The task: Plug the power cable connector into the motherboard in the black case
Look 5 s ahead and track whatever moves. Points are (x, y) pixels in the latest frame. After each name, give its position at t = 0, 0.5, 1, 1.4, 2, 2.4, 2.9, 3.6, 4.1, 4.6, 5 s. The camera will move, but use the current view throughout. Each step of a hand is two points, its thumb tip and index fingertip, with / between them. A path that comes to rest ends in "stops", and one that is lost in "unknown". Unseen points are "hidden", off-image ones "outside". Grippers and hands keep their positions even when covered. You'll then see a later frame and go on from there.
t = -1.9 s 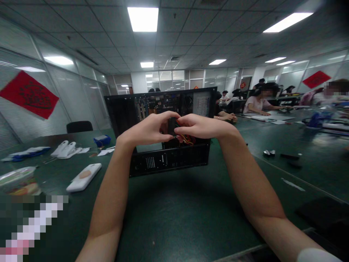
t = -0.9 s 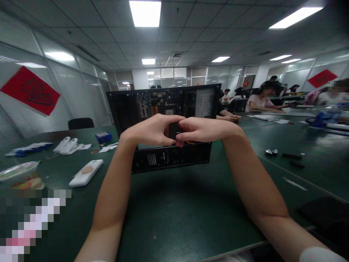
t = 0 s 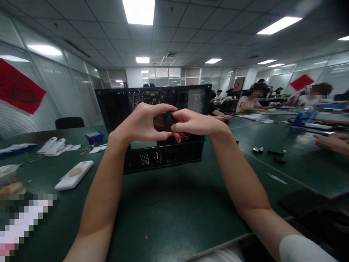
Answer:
power cable connector with multicolored wires: (170, 123) (169, 124) (170, 127) (170, 127) (171, 128) (171, 128) (171, 127) (170, 120) (173, 114) (166, 113) (164, 118)
left hand: (171, 134)/(178, 113) (168, 132)/(173, 114) (171, 137)/(175, 119) (170, 137)/(171, 124) (174, 138)/(170, 127) (173, 137)/(169, 128) (173, 136)/(171, 126) (167, 127)/(173, 112) (169, 118)/(172, 111) (162, 114)/(164, 109) (161, 119)/(163, 116)
right hand: (171, 133)/(175, 132) (171, 133)/(171, 132) (174, 136)/(174, 136) (174, 137)/(172, 136) (175, 137)/(173, 137) (175, 137)/(173, 136) (174, 135)/(173, 135) (170, 128)/(170, 129) (167, 114)/(173, 118) (167, 104)/(166, 113) (168, 120)/(163, 113)

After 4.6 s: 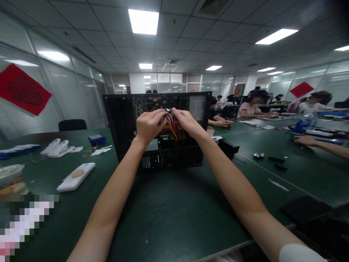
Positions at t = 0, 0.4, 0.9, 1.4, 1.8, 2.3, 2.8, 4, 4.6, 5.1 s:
power cable connector with multicolored wires: (168, 118) (166, 123) (166, 137) (165, 137) stops
left hand: (164, 118)/(166, 114) (163, 123)/(165, 120) (161, 136)/(162, 135) stops
right hand: (170, 109)/(168, 118) (170, 124)/(165, 117) (173, 137)/(172, 136) (171, 140)/(171, 138) (170, 141)/(170, 139) (170, 141)/(170, 139) (166, 138)/(163, 136) (166, 137)/(166, 134) (171, 136)/(168, 137) (172, 136)/(169, 137)

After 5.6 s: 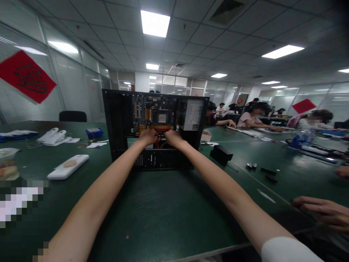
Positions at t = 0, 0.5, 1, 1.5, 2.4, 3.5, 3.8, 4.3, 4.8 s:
power cable connector with multicolored wires: (161, 135) (162, 135) (161, 136) (162, 136) (159, 135) (158, 137) (158, 136) (160, 145) (160, 145)
left hand: (157, 137)/(159, 137) (157, 137)/(159, 137) (157, 136)/(159, 137) (157, 137)/(159, 137) (157, 136)/(158, 138) (158, 138)/(158, 139) (159, 135)/(159, 134) (166, 137)/(161, 141) (156, 134)/(155, 139)
right hand: (168, 137)/(166, 138) (169, 137)/(167, 137) (168, 136)/(165, 138) (166, 136)/(165, 138) (166, 136)/(165, 137) (167, 137)/(165, 137) (166, 138)/(166, 138) (178, 154)/(177, 149) (170, 158)/(175, 150)

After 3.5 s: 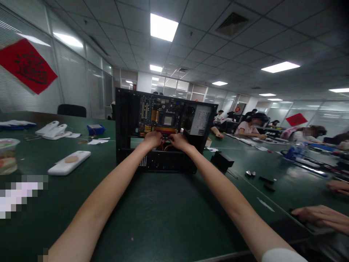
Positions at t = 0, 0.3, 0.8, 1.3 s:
power cable connector with multicolored wires: (166, 138) (166, 137) (170, 147) (170, 147)
left hand: (162, 139)/(161, 141) (164, 137)/(163, 136) (171, 139)/(165, 143) (162, 135)/(159, 140)
right hand: (170, 139)/(169, 138) (170, 140)/(169, 140) (181, 157)/(181, 152) (173, 160)/(179, 153)

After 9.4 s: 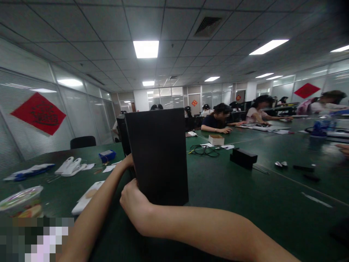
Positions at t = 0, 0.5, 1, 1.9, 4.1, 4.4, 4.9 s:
black computer case: (154, 156) (160, 157) (162, 151) (175, 146) (184, 147) stops
power cable connector with multicolored wires: hidden (154, 167) (154, 167) (154, 167) (173, 157) (186, 152) (194, 140)
right hand: (130, 209)/(133, 197) (158, 184)/(153, 172) (178, 171)/(183, 170) (201, 158)/(206, 157) (169, 167)/(170, 165) (179, 146)/(187, 155) (195, 130)/(194, 140)

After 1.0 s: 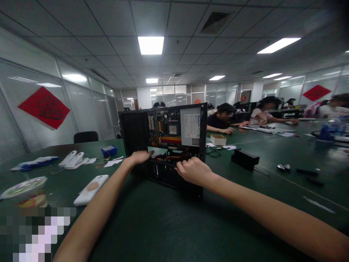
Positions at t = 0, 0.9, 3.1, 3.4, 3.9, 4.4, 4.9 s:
black computer case: (162, 148) (175, 144) (185, 145) stops
power cable connector with multicolored wires: (166, 158) (166, 158) (173, 155) (184, 150) (192, 138) (185, 139) (190, 136)
left hand: (152, 153)/(151, 154) (177, 168)/(168, 168) (182, 173)/(175, 159) (191, 213)/(191, 148) (190, 163)/(193, 132) (184, 145)/(191, 131) (188, 149)/(196, 126)
right hand: (178, 168)/(182, 168) (201, 157)/(207, 157) (169, 164)/(170, 163) (179, 144)/(188, 153) (196, 128)/(195, 138) (191, 144)/(195, 151) (192, 139)/(196, 146)

